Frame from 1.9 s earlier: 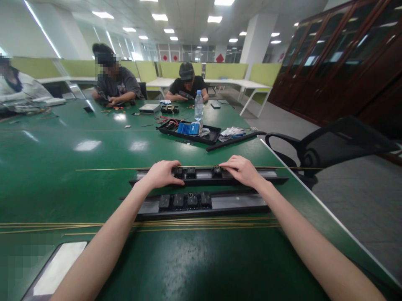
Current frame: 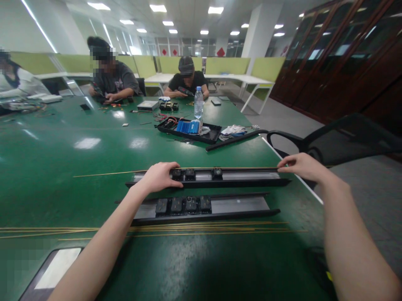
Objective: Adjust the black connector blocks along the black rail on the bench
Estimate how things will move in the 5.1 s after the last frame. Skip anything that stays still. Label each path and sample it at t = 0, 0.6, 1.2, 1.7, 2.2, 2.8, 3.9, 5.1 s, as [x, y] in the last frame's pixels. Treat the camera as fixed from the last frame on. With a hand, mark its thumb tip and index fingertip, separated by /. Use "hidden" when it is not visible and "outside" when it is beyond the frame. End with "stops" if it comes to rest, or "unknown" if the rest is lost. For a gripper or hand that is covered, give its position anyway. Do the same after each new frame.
right hand: [277, 169]/[280, 168] [281, 154]/[276, 151] [231, 171]/[221, 164] [225, 169]/[218, 170] [226, 169]/[218, 169] [226, 168]/[219, 168] [234, 169]/[234, 170] [273, 169]/[272, 168]

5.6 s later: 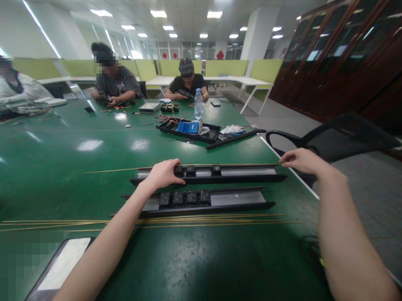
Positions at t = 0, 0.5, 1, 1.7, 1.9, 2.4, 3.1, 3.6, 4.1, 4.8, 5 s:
right hand: [283, 164]/[281, 164] [277, 152]/[277, 152] [261, 152]/[258, 149] [226, 165]/[220, 165] [224, 165]/[220, 166] [223, 165]/[217, 165] [231, 165]/[229, 166] [246, 165]/[245, 167] [258, 165]/[258, 165] [273, 166]/[272, 165] [285, 162]/[282, 162]

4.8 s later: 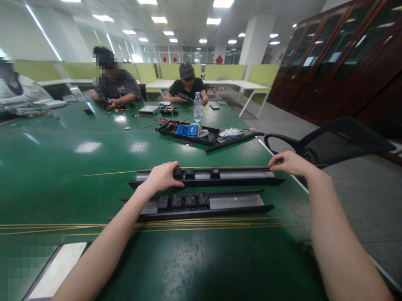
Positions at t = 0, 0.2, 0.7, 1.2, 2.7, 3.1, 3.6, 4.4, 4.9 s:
right hand: [271, 169]/[270, 168] [283, 165]/[280, 165] [255, 159]/[252, 160] [223, 167]/[220, 166] [221, 167]/[219, 168] [221, 166]/[219, 168] [222, 169]/[222, 169] [233, 167]/[234, 169] [247, 168]/[249, 171]

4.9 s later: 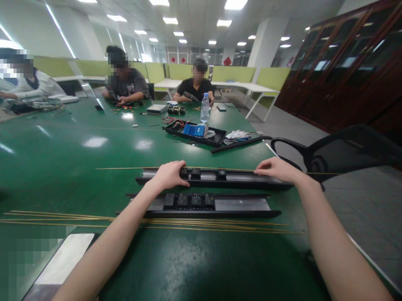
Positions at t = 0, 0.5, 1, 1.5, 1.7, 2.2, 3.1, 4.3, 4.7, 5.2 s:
right hand: [254, 172]/[257, 175] [272, 172]/[273, 176] [284, 173]/[283, 174] unknown

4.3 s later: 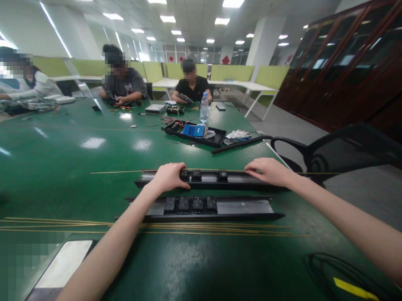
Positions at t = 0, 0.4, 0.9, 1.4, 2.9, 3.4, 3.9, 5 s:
right hand: [248, 172]/[245, 172] [260, 173]/[256, 174] [276, 173]/[274, 174] [298, 176]/[297, 175] unknown

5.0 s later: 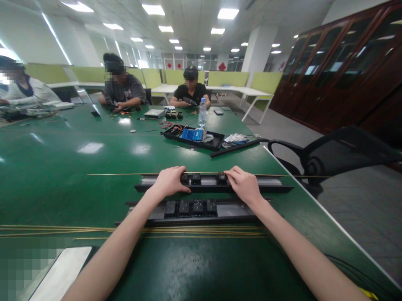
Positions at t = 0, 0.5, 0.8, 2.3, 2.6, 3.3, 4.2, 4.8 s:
right hand: [229, 175]/[224, 174] [230, 174]/[226, 175] [230, 174]/[226, 176] [253, 174]/[251, 176] [259, 174]/[258, 176] [276, 175]/[276, 177] [292, 175]/[290, 175] [302, 175]/[300, 175]

